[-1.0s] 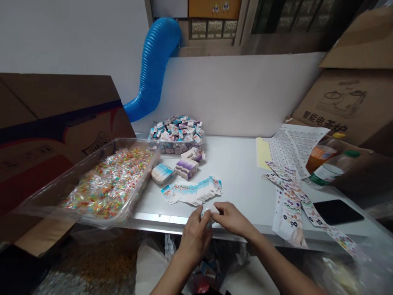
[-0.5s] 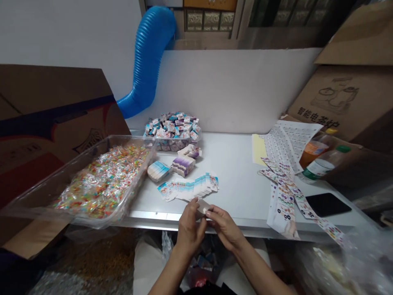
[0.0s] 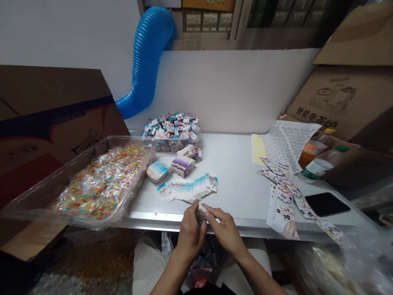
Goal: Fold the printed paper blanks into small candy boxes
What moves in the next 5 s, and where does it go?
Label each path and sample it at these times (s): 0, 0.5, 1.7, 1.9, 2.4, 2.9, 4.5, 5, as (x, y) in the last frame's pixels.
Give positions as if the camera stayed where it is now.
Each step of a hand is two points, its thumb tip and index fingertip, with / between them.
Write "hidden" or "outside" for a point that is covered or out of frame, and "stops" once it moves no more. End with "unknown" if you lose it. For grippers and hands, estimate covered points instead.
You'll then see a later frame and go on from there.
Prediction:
printed paper box blank: hidden (213, 183) (208, 207) (207, 210) (208, 210) (205, 210) (206, 224) hidden
printed paper box blank: hidden hidden hidden hidden hidden (212, 180) (212, 180) (210, 192)
left hand: (202, 220)/(199, 201) (201, 222)/(198, 203) (201, 217)/(203, 196) (198, 221)/(204, 203) (202, 223)/(205, 203) (204, 220)/(203, 206) (204, 231)/(206, 216) (206, 230)/(207, 215)
right hand: (207, 212)/(202, 204) (208, 225)/(198, 206) (211, 205)/(208, 204) (208, 210)/(205, 207) (209, 211)/(206, 213) (209, 211)/(204, 209) (214, 199)/(209, 193) unknown

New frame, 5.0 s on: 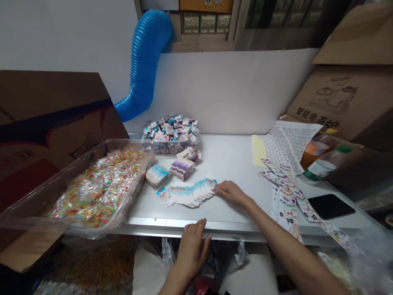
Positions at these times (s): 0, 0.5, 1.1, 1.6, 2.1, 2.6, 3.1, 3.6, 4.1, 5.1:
printed paper box blank: (211, 197) (209, 213) (208, 214) (207, 215) (204, 217) (205, 219) hidden hidden hidden hidden
printed paper box blank: hidden hidden hidden hidden hidden (213, 186) (213, 186) (212, 188) (212, 213) (207, 216)
left hand: (208, 236)/(208, 220) (206, 225)/(206, 205) (201, 227)/(205, 210) (204, 224)/(205, 210) (203, 225)/(201, 207) (204, 226)/(202, 206) (214, 248)/(208, 225) (208, 227)/(207, 214) (208, 220)/(211, 206) (204, 226)/(205, 209)

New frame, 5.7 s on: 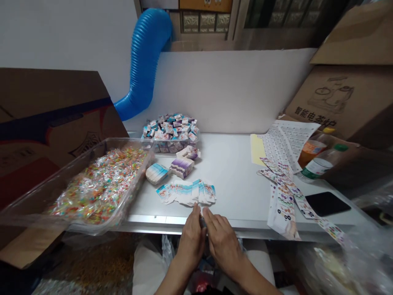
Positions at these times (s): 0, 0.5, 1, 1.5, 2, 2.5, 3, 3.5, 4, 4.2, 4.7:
printed paper box blank: (201, 220) (206, 231) hidden hidden hidden hidden hidden hidden hidden hidden hidden
printed paper box blank: (210, 193) (210, 193) (210, 188) (208, 210) (212, 212) (206, 209) (203, 211) (203, 215) (205, 220) hidden hidden
printed paper box blank: hidden hidden hidden hidden hidden hidden hidden (210, 193) (210, 193) (210, 193) (207, 202)
left hand: (201, 226)/(199, 206) (209, 241)/(202, 217) (206, 228)/(203, 211) (204, 222)/(205, 203) (202, 225)/(209, 206) (202, 220)/(202, 205) (201, 222)/(200, 205) (200, 223)/(200, 208) (200, 231)/(203, 216) (209, 242)/(205, 222) (204, 216)/(197, 197)
right hand: (212, 228)/(201, 210) (211, 209)/(208, 193) (215, 192)/(211, 191) (209, 211)/(210, 211) (212, 214)/(214, 219) (209, 214)/(202, 208) (206, 214)/(201, 204) (211, 222)/(201, 206) (211, 215)/(203, 210) (212, 207)/(206, 189) (215, 198)/(210, 200)

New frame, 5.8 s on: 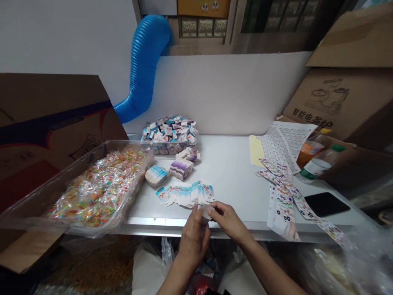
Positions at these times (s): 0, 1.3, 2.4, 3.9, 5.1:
printed paper box blank: (206, 212) (202, 222) hidden hidden hidden
printed paper box blank: hidden (209, 194) (207, 193) (204, 213) (200, 220)
left hand: (203, 226)/(203, 208) (204, 231)/(201, 209) (204, 232)/(204, 218) (202, 222)/(203, 209) (201, 226)/(198, 206)
right hand: (208, 209)/(206, 213) (209, 229)/(200, 212) (211, 196)/(208, 195) (206, 213)/(207, 219) (210, 231)/(199, 211)

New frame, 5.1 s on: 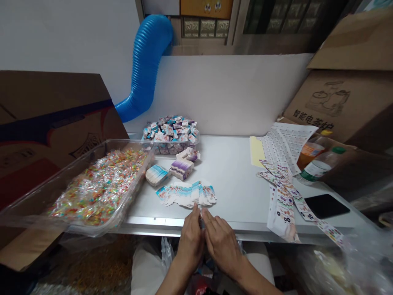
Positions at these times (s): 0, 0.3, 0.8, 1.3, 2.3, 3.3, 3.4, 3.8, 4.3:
printed paper box blank: (211, 194) (211, 194) (210, 193) (209, 207) (205, 213) (200, 214) (200, 214) (199, 210) hidden
left hand: (202, 226)/(199, 206) (201, 228)/(202, 213) (207, 238)/(207, 219) (203, 216)/(203, 198) (202, 223)/(203, 207) (201, 223)/(197, 205) (200, 223)/(197, 206) (198, 224)/(197, 206) (205, 237)/(201, 218)
right hand: (210, 231)/(199, 211) (209, 219)/(202, 215) (214, 203)/(209, 198) (213, 206)/(213, 211) (207, 211)/(200, 209) (205, 212)/(200, 205) (205, 214)/(199, 206) (207, 226)/(196, 211) (210, 204)/(205, 197)

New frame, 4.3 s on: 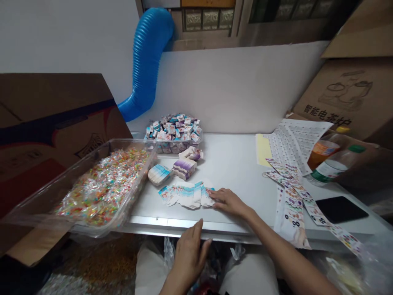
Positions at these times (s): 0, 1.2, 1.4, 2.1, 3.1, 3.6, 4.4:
printed paper box blank: (209, 196) (208, 215) (208, 216) (203, 220) (202, 225) hidden hidden
printed paper box blank: hidden hidden hidden (210, 196) (210, 196) (209, 196) (207, 217)
left hand: (207, 240)/(203, 221) (200, 228)/(204, 211) (201, 229)/(205, 214) (203, 231)/(200, 210) (204, 232)/(198, 208) (208, 236)/(206, 219) (200, 229)/(207, 212)
right hand: (213, 206)/(207, 198) (210, 214)/(208, 218) (209, 215)/(207, 220) (207, 220)/(201, 210) (211, 234)/(199, 218) (211, 205)/(205, 196) (211, 217)/(214, 222)

